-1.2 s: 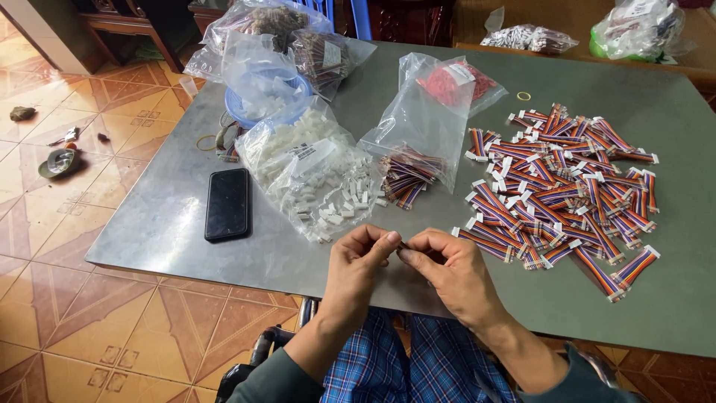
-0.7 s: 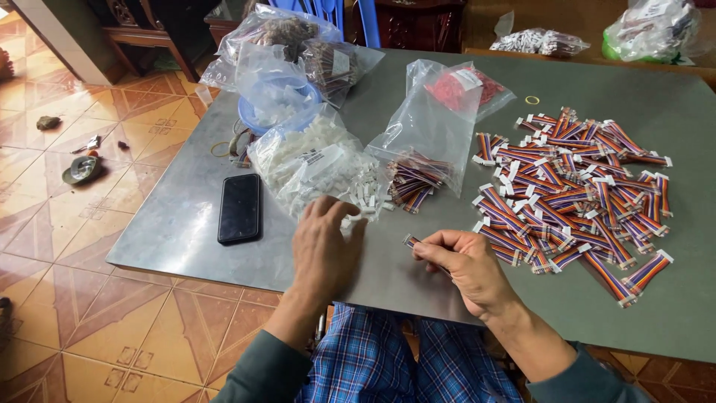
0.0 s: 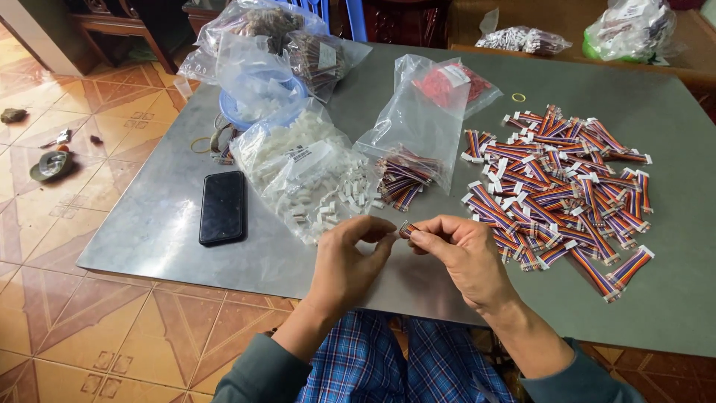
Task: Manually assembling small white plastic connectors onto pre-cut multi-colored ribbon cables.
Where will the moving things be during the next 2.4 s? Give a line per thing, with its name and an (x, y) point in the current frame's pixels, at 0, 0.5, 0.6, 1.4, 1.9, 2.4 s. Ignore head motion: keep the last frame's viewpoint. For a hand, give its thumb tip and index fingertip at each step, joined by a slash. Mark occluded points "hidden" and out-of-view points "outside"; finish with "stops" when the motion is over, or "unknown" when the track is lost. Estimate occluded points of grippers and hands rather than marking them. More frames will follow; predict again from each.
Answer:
small white plastic connector: (396, 233) (393, 226) (395, 227) (402, 235) (410, 242) (402, 241)
right hand: (410, 233)/(409, 240) (410, 231)/(411, 244) (407, 232)/(411, 244) (414, 240)/(418, 253) (417, 247)/(420, 255) (413, 245)/(411, 252)

